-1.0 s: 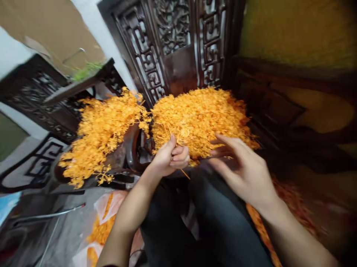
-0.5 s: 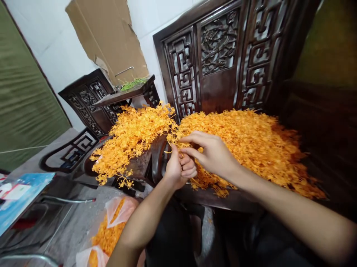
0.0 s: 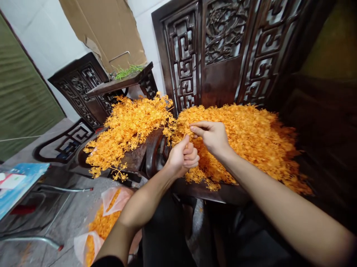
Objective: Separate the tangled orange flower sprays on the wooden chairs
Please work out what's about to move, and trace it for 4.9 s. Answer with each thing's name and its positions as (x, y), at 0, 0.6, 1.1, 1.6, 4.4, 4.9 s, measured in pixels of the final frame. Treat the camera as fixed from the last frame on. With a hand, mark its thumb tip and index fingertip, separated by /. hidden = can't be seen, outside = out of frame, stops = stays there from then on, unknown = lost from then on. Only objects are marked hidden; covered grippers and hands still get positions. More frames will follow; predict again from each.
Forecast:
orange flower spray with thin stem: (185, 142) (178, 149) (189, 149) (180, 148) hidden hidden
left hand: (190, 135)/(183, 155) (176, 137)/(173, 161) (192, 142)/(183, 163) (179, 140)/(173, 159) (289, 247)/(302, 217) (248, 231)/(256, 215)
right hand: (191, 125)/(190, 124) (203, 126)/(203, 120) (196, 131)/(195, 139) (236, 105)/(225, 117) outside (256, 265)/(265, 249)

